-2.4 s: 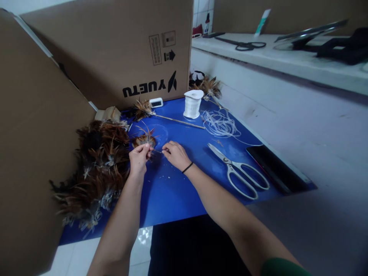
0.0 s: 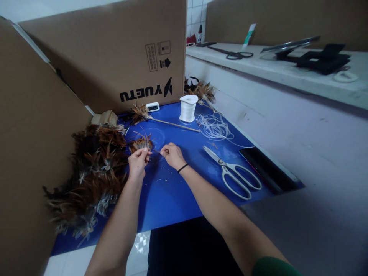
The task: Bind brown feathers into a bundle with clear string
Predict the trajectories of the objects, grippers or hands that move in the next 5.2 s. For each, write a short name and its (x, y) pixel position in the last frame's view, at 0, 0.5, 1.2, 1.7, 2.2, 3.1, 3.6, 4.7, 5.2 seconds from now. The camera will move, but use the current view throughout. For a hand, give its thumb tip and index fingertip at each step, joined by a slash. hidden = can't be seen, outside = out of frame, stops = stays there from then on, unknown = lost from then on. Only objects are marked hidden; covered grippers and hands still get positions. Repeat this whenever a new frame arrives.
small bunch of brown feathers: (146, 143) (154, 145) (158, 145) (159, 146) (160, 144) (158, 144) (149, 141) (137, 139) (135, 140)
left hand: (149, 148)/(149, 149) (155, 150)/(155, 151) (158, 151)/(158, 152) (159, 151)/(160, 152) (159, 151)/(160, 153) (159, 152)/(159, 152) (151, 147)/(150, 147) (141, 146)/(141, 145) (138, 146)/(138, 147)
right hand: (163, 152)/(161, 154) (162, 148)/(162, 148) (161, 149)/(163, 149) (161, 149)/(163, 150) (161, 149)/(162, 150) (157, 152)/(157, 150) (157, 155)/(157, 152) (156, 161)/(156, 157) (160, 160)/(158, 157)

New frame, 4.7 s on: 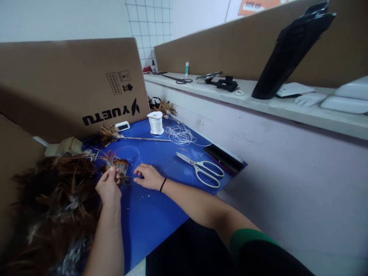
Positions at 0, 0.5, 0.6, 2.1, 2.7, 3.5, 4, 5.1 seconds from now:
small bunch of brown feathers: (110, 162) (108, 164) (104, 165) (129, 162) (134, 164) stops
left hand: (116, 167)/(116, 167) (112, 169)/(113, 170) (109, 170)/(111, 170) (132, 168)/(132, 168) (136, 170)/(137, 171) (137, 170)/(138, 172) stops
right hand: (135, 180)/(135, 176) (139, 177)/(137, 175) (140, 177)/(137, 176) (139, 168)/(141, 168) (139, 165)/(140, 163) (140, 165)/(139, 165) (142, 164)/(140, 165) (141, 164)/(142, 161)

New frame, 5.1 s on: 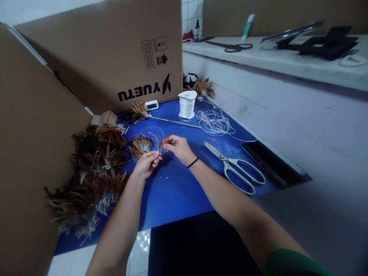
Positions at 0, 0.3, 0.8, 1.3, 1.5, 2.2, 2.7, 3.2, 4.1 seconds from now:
small bunch of brown feathers: (159, 144) (140, 138) (133, 138) (144, 140) (145, 141) (155, 144) (156, 145) (154, 143) (126, 138)
left hand: (160, 153)/(161, 154) (143, 145)/(144, 147) (135, 143)/(137, 145) (147, 146)/(148, 147) (150, 147)/(150, 148) (157, 151)/(158, 153) (158, 152)/(159, 154) (156, 150)/(156, 152) (131, 142)/(133, 144)
right hand: (163, 145)/(164, 143) (162, 149)/(162, 148) (158, 159)/(159, 161) (163, 151)/(163, 149) (162, 151)/(161, 147) (163, 147)/(160, 149) (161, 149)/(160, 150) (166, 145)/(161, 142) (147, 153)/(146, 153)

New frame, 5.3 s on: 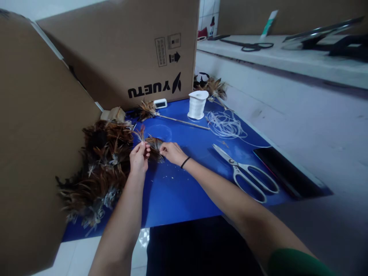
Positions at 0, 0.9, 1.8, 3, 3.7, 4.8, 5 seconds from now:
small bunch of brown feathers: (141, 136) (152, 139) (165, 143) (168, 143) (169, 143) (167, 143) (153, 136)
left hand: (146, 142)/(147, 143) (156, 145)/(156, 147) (166, 151)/(167, 153) (168, 151)/(169, 153) (169, 153)/(169, 156) (165, 150)/(165, 151) (155, 145)/(154, 145)
right hand: (162, 152)/(160, 153) (173, 147)/(174, 147) (168, 148)/(168, 148) (168, 149)/(168, 151) (168, 151)/(168, 153) (168, 148)/(167, 148) (167, 153)/(166, 153)

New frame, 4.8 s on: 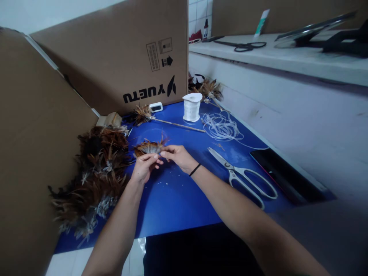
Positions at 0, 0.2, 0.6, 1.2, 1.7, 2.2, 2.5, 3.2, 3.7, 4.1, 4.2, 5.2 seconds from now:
small bunch of brown feathers: (160, 148) (146, 142) (143, 141) (147, 142) (153, 146) (156, 145) (157, 145) (159, 146) stops
left hand: (158, 156)/(158, 157) (148, 150)/(148, 150) (146, 149)/(146, 150) (149, 151)/(150, 152) (155, 152)/(155, 152) (158, 153)/(159, 153) (157, 153)/(158, 153) (159, 154)/(160, 155) (161, 156)/(162, 157) stops
right hand: (161, 154)/(160, 153) (161, 158)/(160, 158) (159, 163)/(159, 164) (166, 161)/(165, 164) (159, 155)/(160, 156) (158, 153)/(162, 158) (156, 155)/(161, 155) (160, 150)/(162, 151) (160, 150)/(162, 150) (160, 151)/(162, 152) stops

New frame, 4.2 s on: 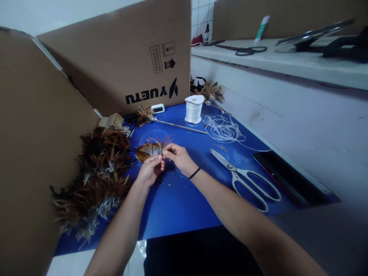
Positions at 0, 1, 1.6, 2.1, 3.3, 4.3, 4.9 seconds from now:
small bunch of brown feathers: (162, 147) (164, 148) (141, 141) (136, 141) (143, 142) (147, 142) (148, 143)
left hand: (163, 157)/(164, 159) (164, 157)/(164, 158) (147, 150)/(146, 151) (141, 148)/(141, 149) (146, 149)/(146, 150) (150, 150)/(151, 151) (151, 150)/(152, 151)
right hand: (163, 152)/(164, 153) (162, 154)/(164, 154) (166, 159)/(163, 160) (157, 159)/(157, 158) (157, 158)/(158, 160) (161, 154)/(160, 152) (169, 154)/(166, 154)

